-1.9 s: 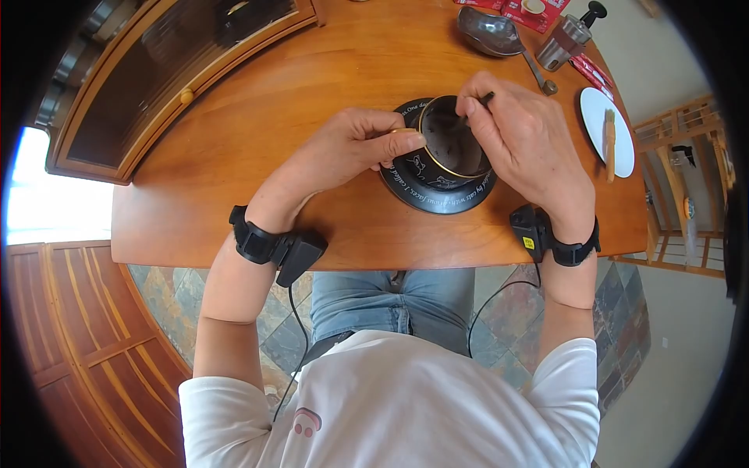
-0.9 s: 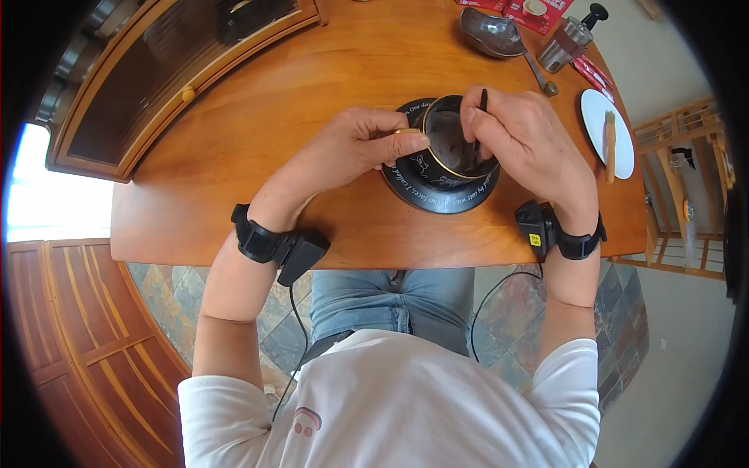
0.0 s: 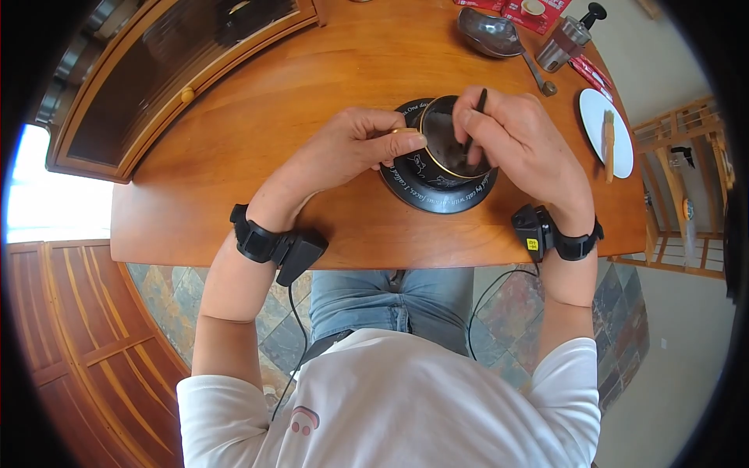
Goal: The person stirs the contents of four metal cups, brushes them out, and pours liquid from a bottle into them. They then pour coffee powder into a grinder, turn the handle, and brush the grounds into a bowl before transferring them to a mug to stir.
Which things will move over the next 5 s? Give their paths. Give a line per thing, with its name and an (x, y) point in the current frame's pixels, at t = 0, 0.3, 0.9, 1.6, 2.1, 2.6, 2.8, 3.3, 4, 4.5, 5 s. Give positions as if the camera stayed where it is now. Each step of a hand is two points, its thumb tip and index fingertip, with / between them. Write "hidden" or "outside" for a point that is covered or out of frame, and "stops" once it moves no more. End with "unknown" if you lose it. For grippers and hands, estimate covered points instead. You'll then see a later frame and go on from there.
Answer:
small black-handled spoon: (473, 128) (467, 98) (475, 124) (478, 121) (472, 117) (483, 129) (466, 117) (482, 132) (463, 132) (477, 133) (481, 108)
right hand: (469, 115)/(467, 126) (470, 86)/(454, 102) (476, 107)/(467, 133) (474, 98)/(470, 128) (476, 100)/(472, 118) (465, 122)/(475, 128) (456, 107)/(453, 127) (471, 120)/(474, 134) (454, 128)/(452, 139) (464, 118)/(472, 134) (479, 96)/(479, 103)

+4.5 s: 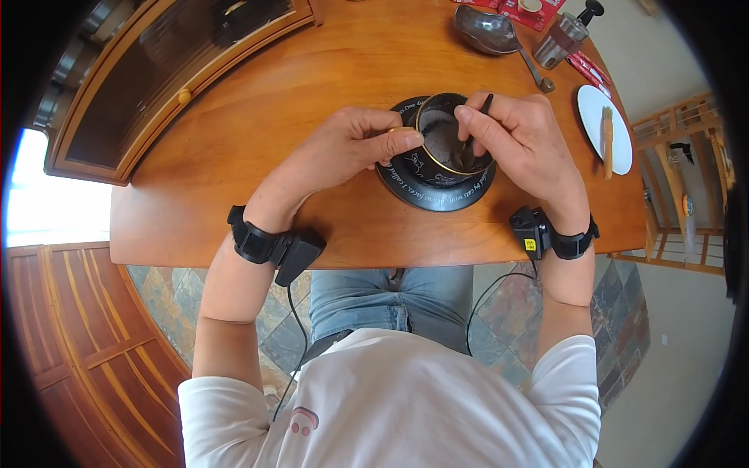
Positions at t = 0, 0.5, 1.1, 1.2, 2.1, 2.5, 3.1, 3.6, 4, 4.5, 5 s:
small black-handled spoon: (474, 130) (478, 105) (478, 106) (483, 113) (481, 137) (479, 112) (468, 125) (474, 109) (489, 127) (483, 134) (481, 114)
right hand: (461, 116)/(469, 131) (475, 93)/(476, 100) (481, 92)/(476, 101) (482, 97)/(481, 107) (480, 121)/(475, 148) (468, 100)/(472, 118) (466, 120)/(460, 126) (472, 98)/(471, 108) (480, 114)/(482, 143) (472, 125)/(469, 146) (462, 111)/(478, 113)

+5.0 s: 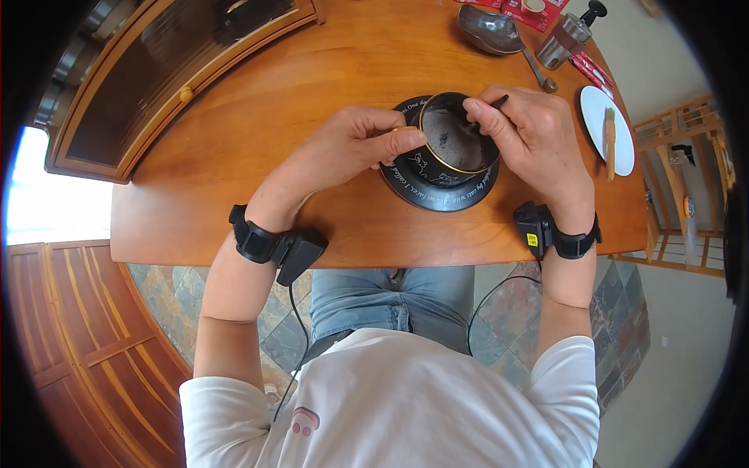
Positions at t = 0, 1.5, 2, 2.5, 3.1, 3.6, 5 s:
small black-handled spoon: (485, 113) (474, 129) (483, 122) (469, 119) (469, 113) (480, 103) (478, 102)
right hand: (465, 111)/(481, 112) (477, 111)/(463, 132) (480, 100)/(475, 125) (476, 97)/(460, 121) (467, 97)/(463, 108) (469, 89)/(480, 107) (467, 87)/(476, 106)

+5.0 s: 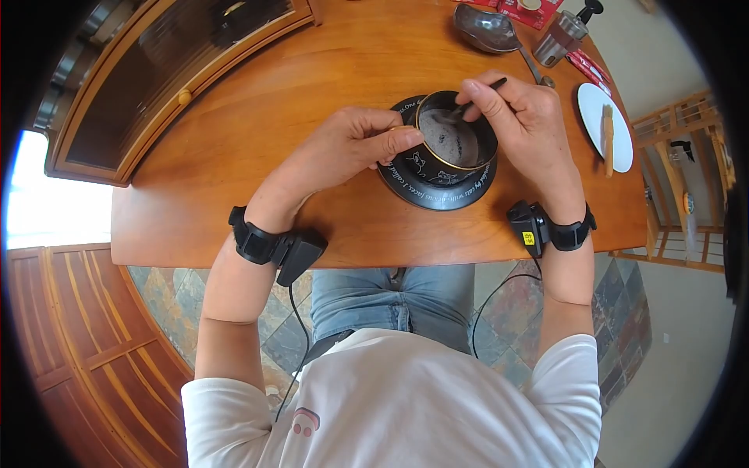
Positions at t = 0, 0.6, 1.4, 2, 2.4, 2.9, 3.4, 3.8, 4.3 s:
small black-handled spoon: (475, 101) (481, 103) (471, 105) (473, 106) (466, 118) (482, 118) (478, 108) (469, 118) (462, 106)
right hand: (464, 86)/(473, 105) (473, 83)/(477, 108) (468, 89)/(458, 106) (472, 89)/(474, 110) (460, 99)/(457, 132) (471, 94)/(482, 122) (474, 100)/(476, 106) (464, 97)/(463, 125) (469, 82)/(456, 109)

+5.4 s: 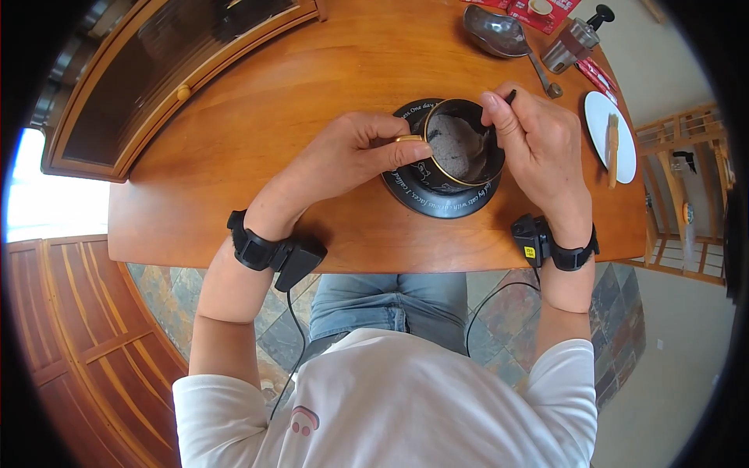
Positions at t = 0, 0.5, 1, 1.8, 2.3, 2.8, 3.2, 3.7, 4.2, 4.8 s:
small black-handled spoon: (493, 125) (484, 134) (478, 118) (476, 133) (471, 115) (479, 107) (488, 125) (471, 124) (479, 110) (481, 135)
left hand: (424, 151)/(401, 166) (424, 152)/(405, 167) (420, 150)/(403, 166) (423, 150)/(406, 167) (422, 149)/(405, 167) (421, 149)/(401, 168) (424, 149)/(402, 167) (427, 166)/(403, 171) (426, 158)/(405, 168) (426, 154)/(401, 167)
right hand: (479, 102)/(495, 118) (471, 114)/(475, 140) (478, 98)/(471, 122) (470, 117)/(466, 138) (475, 100)/(461, 109) (480, 92)/(476, 103) (476, 108)/(474, 140) (454, 116)/(479, 122) (479, 91)/(463, 123) (471, 119)/(476, 149)

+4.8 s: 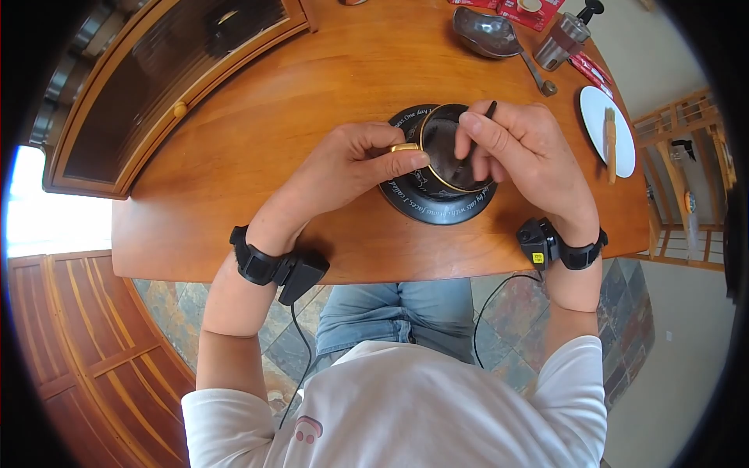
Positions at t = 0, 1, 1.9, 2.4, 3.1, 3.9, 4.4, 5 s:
small black-handled spoon: (475, 139) (472, 110) (484, 117) (486, 108) (474, 131) (470, 112) (463, 125) (472, 130)
right hand: (463, 124)/(471, 154) (479, 92)/(466, 116) (487, 98)/(482, 120) (489, 84)/(485, 110) (462, 133)/(472, 132) (467, 101)/(472, 109) (458, 105)/(457, 139) (467, 113)/(463, 141)

